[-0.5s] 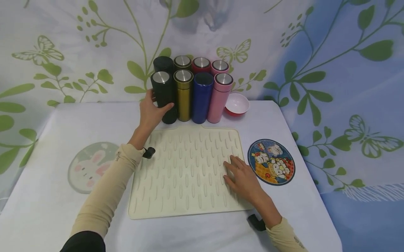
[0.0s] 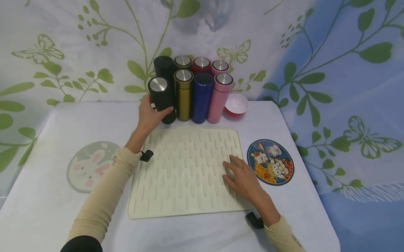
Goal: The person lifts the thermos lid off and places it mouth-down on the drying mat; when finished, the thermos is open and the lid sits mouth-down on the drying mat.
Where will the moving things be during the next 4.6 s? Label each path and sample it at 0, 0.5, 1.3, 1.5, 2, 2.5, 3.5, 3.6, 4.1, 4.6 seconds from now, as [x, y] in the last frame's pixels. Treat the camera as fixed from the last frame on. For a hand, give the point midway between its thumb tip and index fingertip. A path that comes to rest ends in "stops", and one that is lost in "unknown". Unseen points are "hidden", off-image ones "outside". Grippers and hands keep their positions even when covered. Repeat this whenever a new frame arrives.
black thermos body: [165, 106] [154, 105] [145, 132] [146, 136] [157, 153] [156, 163] [154, 168] stops
black lid with silver top: [158, 87] [140, 87] [144, 104] [158, 118] [180, 144] [196, 157] [193, 163] [194, 163] [192, 164] [191, 166]
left hand: [167, 100] [158, 100] [151, 122] [156, 133] [167, 151] [178, 160] [176, 165] stops
right hand: [227, 170] [227, 170] [227, 170] [226, 169] [202, 152] [193, 155] [186, 161] [187, 161] [186, 163] [185, 168]

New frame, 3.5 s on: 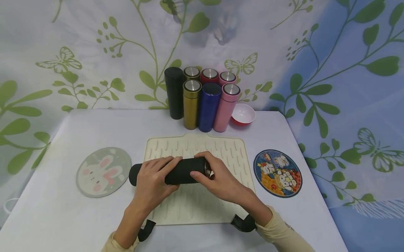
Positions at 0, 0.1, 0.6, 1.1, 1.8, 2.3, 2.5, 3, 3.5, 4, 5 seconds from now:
black lid with silver top: [201, 169] [201, 169] [199, 170] [199, 172] [196, 171] [197, 172] [197, 173] [198, 176] [196, 178] [193, 179] [195, 174]
left hand: [183, 171] [184, 171] [182, 170] [183, 172] [180, 174] [180, 171] [180, 172] [180, 175] [179, 178] [177, 179] [177, 174]
right hand: [194, 166] [195, 166] [193, 169] [193, 173] [192, 172] [191, 171] [191, 172] [192, 176] [188, 180] [186, 184] [189, 173]

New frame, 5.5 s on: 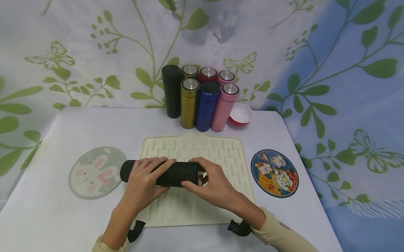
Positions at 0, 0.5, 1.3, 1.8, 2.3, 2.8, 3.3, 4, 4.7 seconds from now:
black thermos body: [153, 173] [148, 176] [146, 175] [149, 175] [148, 175] [145, 177] [149, 177] [120, 167] [106, 159]
black lid with silver top: [192, 174] [188, 177] [186, 173] [187, 172] [187, 172] [183, 173] [190, 166] [178, 163] [161, 151]
left hand: [175, 174] [171, 176] [168, 175] [169, 174] [169, 174] [166, 175] [159, 176] [128, 164] [115, 156]
right hand: [186, 174] [184, 179] [183, 173] [184, 173] [184, 171] [182, 177] [190, 173] [178, 164] [161, 152]

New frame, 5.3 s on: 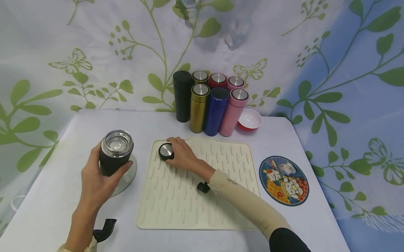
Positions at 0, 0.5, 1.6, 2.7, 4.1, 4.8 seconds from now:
black thermos body: [114, 156] [104, 145] [74, 113] [75, 98] stops
left hand: [121, 153] [111, 145] [75, 109] [71, 91] [70, 106] [132, 98]
right hand: [169, 151] [193, 157] [234, 188] [245, 203] stops

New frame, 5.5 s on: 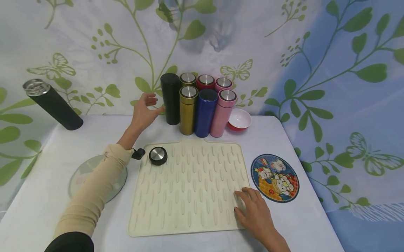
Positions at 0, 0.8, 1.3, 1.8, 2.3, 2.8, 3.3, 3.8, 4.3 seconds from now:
black thermos body: [172, 104] [172, 105] [168, 106] [152, 107] [143, 116] [137, 129] [136, 149] [138, 164] [151, 185]
all-black thermos lid: [170, 80] [170, 81] [161, 86] [134, 83] [127, 83] [133, 99] [136, 123] [156, 148] [180, 173]
left hand: [162, 101] [172, 94] [168, 98] [151, 96] [144, 102] [141, 118] [141, 140] [150, 161] [167, 182]

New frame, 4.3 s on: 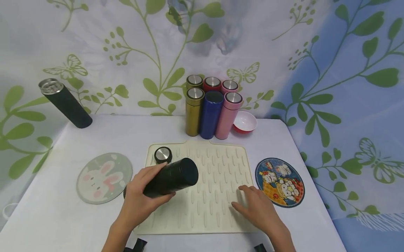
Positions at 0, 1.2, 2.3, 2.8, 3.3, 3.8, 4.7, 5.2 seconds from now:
black thermos body: [157, 183] [156, 194] [158, 196] [156, 197] [156, 196] [155, 197] [156, 196] [157, 194]
all-black thermos lid: [185, 173] [200, 189] [199, 193] [196, 193] [197, 192] [196, 191] [198, 189] [203, 185]
left hand: [172, 181] [182, 192] [183, 194] [181, 196] [181, 194] [180, 195] [181, 194] [175, 193]
right hand: [237, 198] [195, 188] [192, 198] [192, 192] [192, 194] [194, 185] [192, 188] [197, 190]

